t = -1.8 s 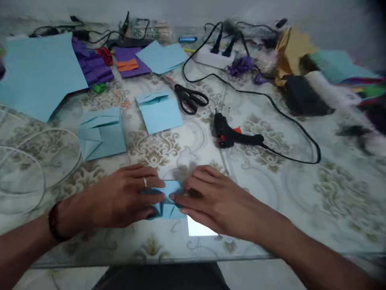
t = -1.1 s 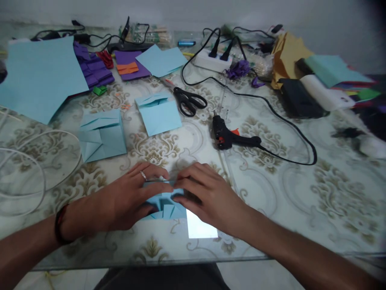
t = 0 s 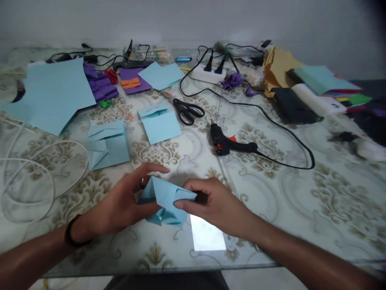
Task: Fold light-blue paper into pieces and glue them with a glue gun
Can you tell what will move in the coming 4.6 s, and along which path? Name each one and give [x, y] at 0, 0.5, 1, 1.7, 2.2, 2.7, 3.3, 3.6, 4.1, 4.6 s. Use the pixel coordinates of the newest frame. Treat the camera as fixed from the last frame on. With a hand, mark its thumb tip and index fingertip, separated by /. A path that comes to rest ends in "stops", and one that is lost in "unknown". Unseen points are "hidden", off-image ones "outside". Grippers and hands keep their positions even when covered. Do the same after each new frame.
folded light-blue paper piece: [166, 201] [165, 213] [163, 216] [158, 186] [152, 185] [162, 183] stops
black hot glue gun: [225, 143] [225, 143] [225, 143] [225, 143] [222, 144] [210, 158] [190, 182] stops
left hand: [164, 205]/[166, 174] [170, 211]/[160, 216] [168, 200]/[169, 204] [157, 175]/[158, 172] [146, 163]/[147, 159] [152, 178]/[160, 159] [153, 181]/[163, 156] stops
right hand: [174, 204]/[183, 205] [173, 209]/[197, 217] [173, 206]/[194, 219] [189, 169]/[189, 186] [230, 151]/[224, 137] unknown

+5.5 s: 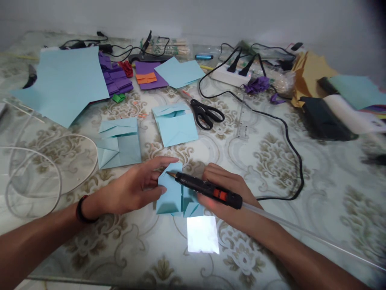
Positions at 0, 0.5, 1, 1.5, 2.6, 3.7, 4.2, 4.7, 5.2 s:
black hot glue gun: [209, 189] [214, 186] [217, 183] [220, 183] [224, 181] [219, 187] [213, 190] [214, 190] [218, 187]
right hand: [196, 190]/[213, 199] [202, 186]/[218, 195] [205, 183]/[220, 193] [208, 183]/[225, 192] [212, 182]/[231, 191] [205, 186]/[215, 193] [201, 190]/[213, 197] [201, 189]/[218, 197] [204, 187]/[221, 194]

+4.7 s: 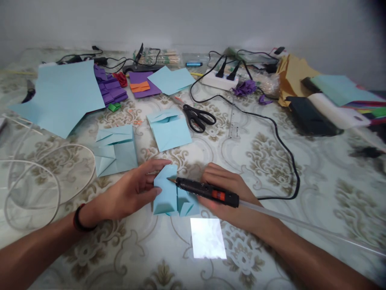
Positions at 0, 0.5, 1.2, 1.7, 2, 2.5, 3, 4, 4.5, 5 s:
folded light-blue paper piece: [173, 193] [174, 194] [174, 193] [175, 191] [174, 190] [173, 189] [174, 188] [176, 199] [175, 205] [175, 205]
black hot glue gun: [207, 191] [212, 188] [215, 182] [213, 183] [212, 185] [212, 184] [214, 176] [217, 156] stops
left hand: [162, 190]/[172, 164] [162, 189]/[172, 163] [163, 189]/[171, 165] [163, 187]/[171, 161] [162, 186]/[170, 160] [161, 184]/[170, 160] [161, 184]/[170, 160] [162, 191]/[166, 178] [163, 193]/[170, 180] [163, 193]/[170, 181]
right hand: [197, 191]/[212, 198] [199, 188]/[216, 195] [201, 181]/[217, 191] [202, 183]/[218, 194] [203, 185]/[221, 195] [203, 185]/[219, 195] [199, 178]/[210, 186] [183, 187]/[178, 180] [187, 180]/[190, 189] [208, 163]/[214, 185]

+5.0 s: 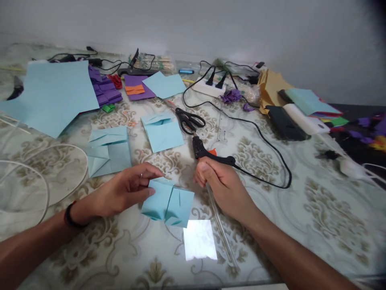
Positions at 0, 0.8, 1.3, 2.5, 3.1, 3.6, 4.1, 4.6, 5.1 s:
folded light-blue paper piece: [168, 203] [167, 206] [169, 206] [163, 207] [157, 213] [158, 211] [158, 209] [160, 213] [161, 212]
left hand: [156, 192]/[163, 180] [154, 189]/[165, 190] [161, 196]/[164, 184] [162, 201]/[151, 208] [161, 204]/[151, 210] [162, 203]/[153, 208] [160, 198]/[156, 208] [161, 204]/[161, 208] [161, 201]/[168, 192]
right hand: [198, 163]/[203, 183] [171, 190]/[164, 189] [166, 193]/[167, 187] [167, 196]/[170, 201] [170, 198]/[169, 206] [171, 196]/[169, 197] [174, 199]/[171, 200] [168, 203]/[168, 202] [180, 181]/[184, 195]

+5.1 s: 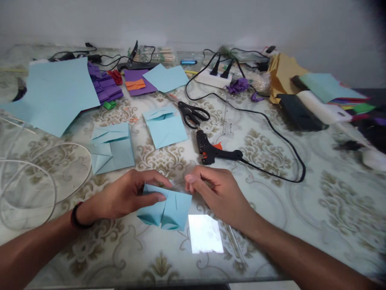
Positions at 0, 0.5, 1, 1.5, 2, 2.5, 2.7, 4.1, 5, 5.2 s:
folded light-blue paper piece: [165, 208] [167, 202] [166, 214] [170, 212] [165, 223] [163, 223] [162, 213] [162, 180] [160, 193] [161, 189]
left hand: [165, 197]/[171, 188] [164, 188]/[153, 196] [164, 191]/[142, 202] [165, 204]/[153, 211] [162, 208]/[145, 211] [161, 208]/[143, 211] [165, 205]/[147, 206] [156, 173]/[159, 161] [153, 184]/[163, 167] [159, 181]/[164, 167]
right hand: [183, 177]/[188, 191] [175, 189]/[179, 197] [165, 201]/[178, 212] [166, 202]/[181, 210] [162, 208]/[180, 210] [164, 204]/[179, 211] [167, 196]/[182, 207] [204, 157]/[191, 159] [224, 155]/[209, 139] [224, 154]/[208, 143]

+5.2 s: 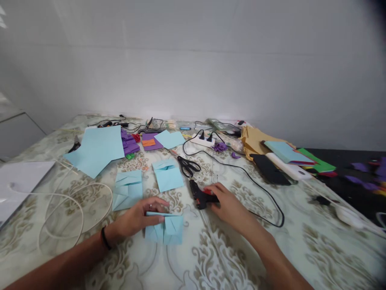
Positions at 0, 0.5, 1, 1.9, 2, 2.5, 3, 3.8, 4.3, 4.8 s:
folded light-blue paper piece: [165, 228] [177, 222] [179, 198] [180, 195] [180, 196] [182, 198] [182, 199] [181, 196] [181, 194] [180, 191]
black hot glue gun: [200, 197] [217, 183] [213, 178] [211, 186] [210, 188] [208, 190] [207, 190] [209, 189] stops
left hand: [164, 220]/[168, 209] [177, 210]/[187, 208] [179, 187]/[185, 183] [183, 184]/[181, 185] [183, 184]/[182, 187] [183, 186]/[185, 187] [183, 187]/[184, 189] [183, 184]/[183, 187] [182, 183]/[180, 186] [179, 179]/[178, 180]
right hand: [215, 203]/[202, 191] [212, 186]/[215, 195] [203, 177]/[201, 182] [201, 189]/[207, 194] [200, 190]/[206, 195] [198, 192]/[207, 198] [197, 192]/[206, 197] [199, 192]/[207, 197] stops

